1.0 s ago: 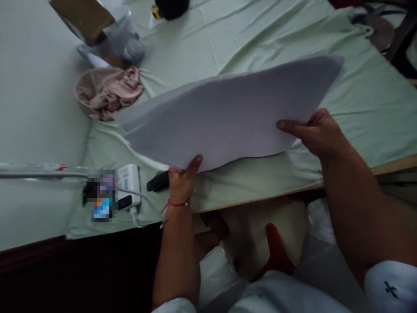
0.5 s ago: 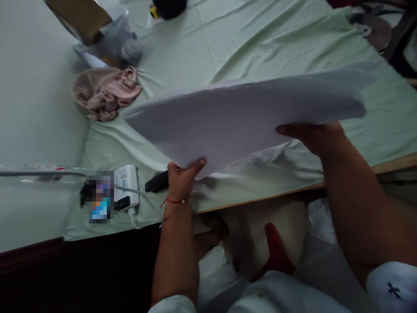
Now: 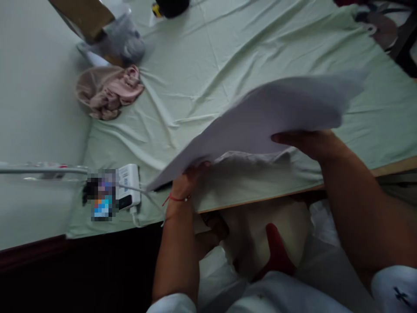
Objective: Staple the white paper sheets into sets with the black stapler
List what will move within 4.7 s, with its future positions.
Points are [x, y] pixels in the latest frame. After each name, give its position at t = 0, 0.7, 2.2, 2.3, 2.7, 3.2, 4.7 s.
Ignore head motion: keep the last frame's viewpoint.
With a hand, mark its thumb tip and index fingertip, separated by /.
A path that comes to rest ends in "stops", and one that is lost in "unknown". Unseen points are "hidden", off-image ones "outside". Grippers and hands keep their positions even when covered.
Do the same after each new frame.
stack of white paper sheets: [254, 123] [248, 111] [242, 123] [236, 123] [245, 112] [237, 111] [234, 117]
left hand: [206, 162]/[196, 162] [196, 152]/[201, 148] [208, 160]/[200, 154] [205, 158]/[201, 153] [205, 158]/[200, 146] [206, 161]/[192, 149] [141, 166]/[159, 172]
right hand: [271, 138]/[280, 123] [278, 120]/[286, 118] [269, 135]/[280, 126] [270, 133]/[284, 132] [276, 120]/[290, 130] [274, 128]/[279, 129] [258, 135]/[275, 133]

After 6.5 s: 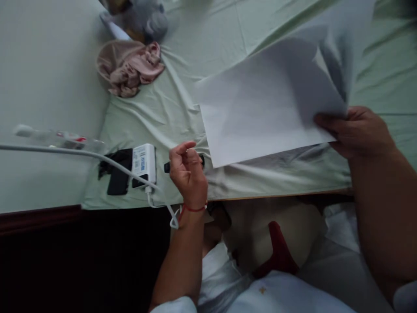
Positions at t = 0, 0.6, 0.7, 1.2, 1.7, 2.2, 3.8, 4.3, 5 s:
stack of white paper sheets: [274, 100] [290, 109] [298, 102] [299, 85] [297, 83] [290, 87] [283, 100] [289, 127] [285, 100]
left hand: [192, 144]/[196, 143] [233, 136]/[226, 150] [236, 137]/[228, 148] [234, 136]/[227, 150] [218, 128]/[223, 149] [222, 133]/[218, 152] [226, 133]/[216, 136] [236, 147]/[233, 136] [226, 132]/[225, 130]
right hand: [306, 120]/[323, 121] [328, 111]/[338, 119] [333, 107]/[345, 118] [336, 102]/[345, 106] [333, 103]/[345, 105] [330, 105]/[340, 107] [319, 125]/[340, 101] [311, 128]/[328, 118] [319, 117]/[326, 111]

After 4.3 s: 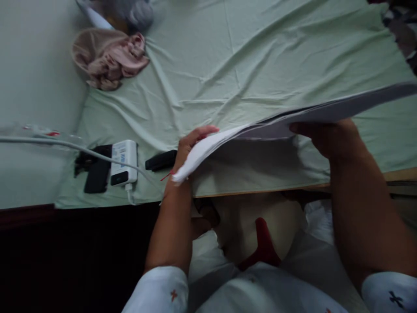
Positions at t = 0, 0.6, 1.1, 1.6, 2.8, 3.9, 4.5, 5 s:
stack of white paper sheets: [267, 126] [262, 100] [261, 101] [260, 98] [244, 95] [244, 102] [245, 105] [232, 114]
left hand: [217, 145]/[214, 134] [205, 130]/[207, 128] [215, 143]/[204, 129] [209, 135]/[209, 129] [218, 152]/[209, 151] [201, 146]/[198, 154] [145, 148]/[147, 148] [168, 148]/[174, 143]
right hand: [287, 128]/[302, 119] [293, 117]/[301, 112] [289, 128]/[305, 108] [296, 117]/[306, 109] [282, 121]/[298, 133] [273, 128]/[292, 130] [270, 130]/[285, 134] [257, 135]/[267, 138]

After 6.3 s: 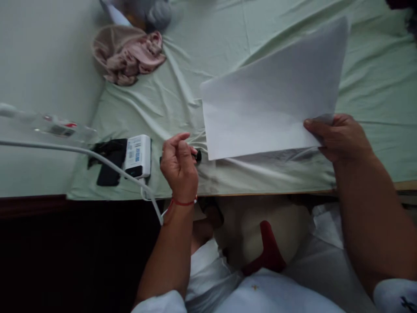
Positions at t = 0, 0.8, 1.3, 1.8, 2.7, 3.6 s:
stack of white paper sheets: [272, 103] [290, 105] [282, 102] [276, 105] [280, 100] [279, 70]
left hand: [181, 138]/[188, 136] [231, 139]/[222, 152] [219, 133]/[215, 146] [217, 133]/[215, 142] [218, 136]/[212, 147] [223, 131]/[214, 127]
right hand: [298, 122]/[310, 124] [326, 116]/[330, 117] [317, 114]/[323, 114] [312, 111]/[322, 115] [314, 110]/[324, 117] [320, 117]/[331, 106]

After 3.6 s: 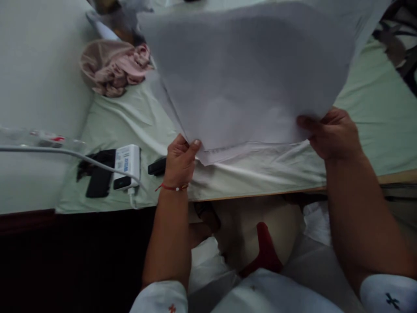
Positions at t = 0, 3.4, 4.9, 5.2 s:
stack of white paper sheets: [251, 80] [255, 98] [254, 113] [248, 125]
right hand: [295, 121]/[304, 110] [301, 114]/[305, 116] [290, 137]/[300, 121] [285, 137]/[292, 130]

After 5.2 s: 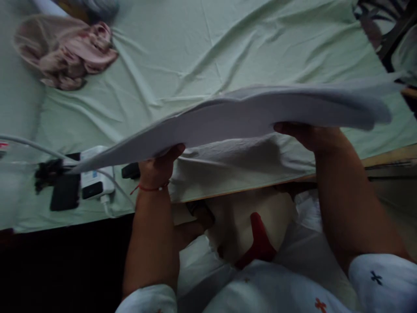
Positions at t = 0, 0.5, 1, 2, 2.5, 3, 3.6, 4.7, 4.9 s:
stack of white paper sheets: [231, 116] [231, 109] [245, 102] [228, 109] [232, 89] [235, 98] [231, 101] [228, 103] [233, 101]
right hand: [270, 127]/[277, 119] [269, 126]/[281, 115] [269, 121]/[279, 111] [266, 121]/[272, 111] [271, 111]/[280, 97] [270, 112]/[279, 102] [266, 127]/[268, 114] [260, 129]/[275, 125] [257, 128]/[277, 126]

